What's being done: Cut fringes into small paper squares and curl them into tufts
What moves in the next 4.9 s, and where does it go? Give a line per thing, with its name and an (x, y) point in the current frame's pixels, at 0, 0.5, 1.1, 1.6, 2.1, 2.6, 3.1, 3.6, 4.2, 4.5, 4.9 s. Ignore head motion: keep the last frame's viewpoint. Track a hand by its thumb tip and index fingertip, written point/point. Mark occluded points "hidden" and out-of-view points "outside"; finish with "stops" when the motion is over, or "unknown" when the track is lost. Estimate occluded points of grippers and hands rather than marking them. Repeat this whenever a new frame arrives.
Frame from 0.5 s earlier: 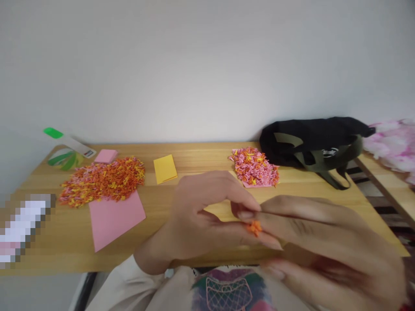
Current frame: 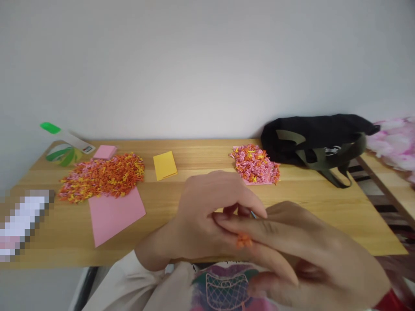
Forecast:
blue thread snips: hidden hidden (243, 203) (244, 210) (252, 202) (232, 205) (250, 205) (249, 206) (243, 212) stops
small orange paper piece: hidden (215, 189) (215, 189) (214, 187) (225, 194) (228, 208) (235, 207) (230, 197) (237, 204) (236, 205) (230, 203)
left hand: (319, 267)/(267, 226) (230, 161)/(216, 174) (151, 172)/(146, 160) (217, 191)/(215, 187) (225, 192)/(222, 189) (225, 202)/(228, 198) (233, 200)/(227, 200) (227, 199)/(222, 201) (235, 205)/(231, 208) (235, 206)/(231, 208) (233, 204)/(227, 205)
right hand: (247, 279)/(216, 224) (221, 210)/(221, 181) (249, 212)/(247, 203) (250, 219)/(251, 218) (260, 206)/(258, 208) (240, 214)/(234, 214) (232, 214)/(237, 215) (254, 201)/(240, 211) (244, 213)/(242, 223) (243, 213)/(242, 224) (243, 207)/(238, 220)

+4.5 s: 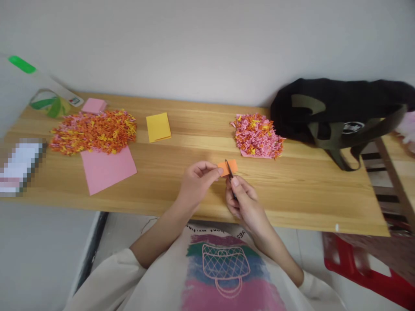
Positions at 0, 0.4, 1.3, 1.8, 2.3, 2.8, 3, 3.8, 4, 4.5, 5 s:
blue thread snips: (231, 178) (231, 180) (230, 180) (227, 177) (226, 176) (226, 177) (226, 176) (226, 178) (225, 177) (225, 176) (247, 176)
left hand: (224, 170)/(220, 173) (223, 169)/(216, 170) (223, 169)/(218, 170) (222, 168)/(218, 170) (222, 168)/(218, 169) (222, 169)/(219, 170) (222, 169)/(219, 171) (222, 169)/(219, 171) (222, 168)/(220, 171) (222, 166)/(217, 168) (227, 174)/(230, 175)
right hand: (231, 177)/(229, 190) (232, 173)/(226, 186) (230, 178)/(229, 193) (228, 179)/(227, 194) (227, 180)/(227, 194) (227, 181)/(228, 195) (227, 181)/(227, 195) (226, 182)/(226, 195) (226, 181)/(228, 196) (228, 181)/(228, 196) (228, 175)/(229, 173)

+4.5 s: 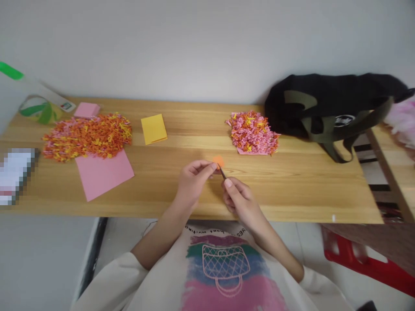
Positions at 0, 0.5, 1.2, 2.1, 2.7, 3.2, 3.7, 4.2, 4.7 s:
blue thread snips: (223, 175) (244, 173) (250, 166) (251, 173) (239, 183) (235, 185) stops
small orange paper piece: (217, 167) (228, 168) (231, 174) (234, 188) (224, 169) stops
left hand: (219, 165)/(215, 167) (224, 173)/(228, 173) (224, 172)/(225, 180) (229, 182)/(226, 195) (226, 167)/(225, 179) (225, 168)/(223, 184) (225, 169)/(222, 183) (223, 168)/(223, 181) (226, 169)/(224, 180)
right hand: (226, 179)/(226, 194) (226, 173)/(227, 171) (234, 172)/(236, 183) (233, 185)/(241, 192) (246, 175)/(231, 192) (239, 181)/(232, 202) (237, 180)/(233, 202) stops

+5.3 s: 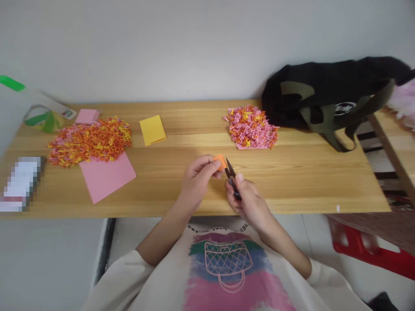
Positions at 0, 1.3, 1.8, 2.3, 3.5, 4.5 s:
blue thread snips: (232, 178) (247, 174) (251, 173) (257, 171) stops
small orange paper piece: (220, 162) (206, 158) (229, 151) (223, 154) (236, 142) (242, 134)
left hand: (220, 163)/(221, 172) (210, 156)/(210, 164) (220, 148)/(225, 150) (234, 123)/(208, 160) unknown
right hand: (237, 172)/(230, 194) (246, 176)/(246, 173) (233, 151)/(233, 169) (232, 144)/(245, 167) (240, 112)/(256, 161) (240, 123)/(253, 155)

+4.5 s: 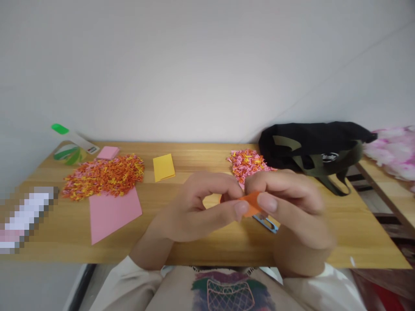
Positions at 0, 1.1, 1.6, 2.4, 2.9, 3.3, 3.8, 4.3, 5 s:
small orange paper piece: (252, 204) (246, 188) (248, 188) (249, 191) (247, 195) (244, 196) (245, 193) (246, 191) (254, 190)
left hand: (252, 205)/(237, 224) (252, 193)/(242, 208) (251, 192)/(245, 211) (258, 195)/(242, 213) (260, 204)/(245, 215) (261, 209)/(249, 208) (262, 208)/(242, 209) (254, 197)/(250, 202) (249, 195)/(245, 210)
right hand: (250, 198)/(261, 221) (251, 182)/(250, 191) (254, 185)/(253, 195) (253, 189)/(251, 198) (252, 196)/(248, 198) (255, 193)/(251, 199) (254, 191)/(252, 197) (256, 191)/(253, 194) (256, 192)/(255, 196)

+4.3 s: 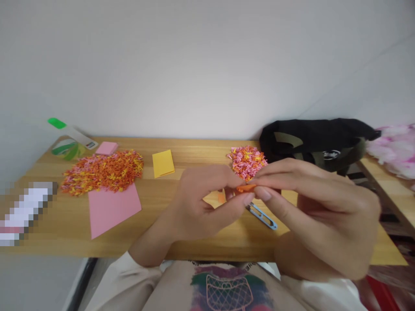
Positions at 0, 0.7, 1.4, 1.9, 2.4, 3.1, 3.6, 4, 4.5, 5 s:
small orange paper piece: (246, 187) (254, 187) (252, 198) (251, 201) (251, 203) (248, 199) stops
left hand: (254, 194)/(250, 199) (249, 192)/(244, 207) (259, 211)/(251, 220) (265, 219)/(242, 220) (267, 220)/(246, 225) (264, 209)/(240, 216) (260, 203)/(238, 216) (258, 203)/(235, 216) (263, 213)/(243, 213) (260, 202)/(242, 211)
right hand: (256, 188)/(253, 191) (257, 189)/(255, 193) (257, 194)/(253, 203) (256, 198)/(248, 205) (256, 199)/(251, 208) (256, 195)/(252, 204) (256, 194)/(253, 201) (259, 195)/(251, 202) stops

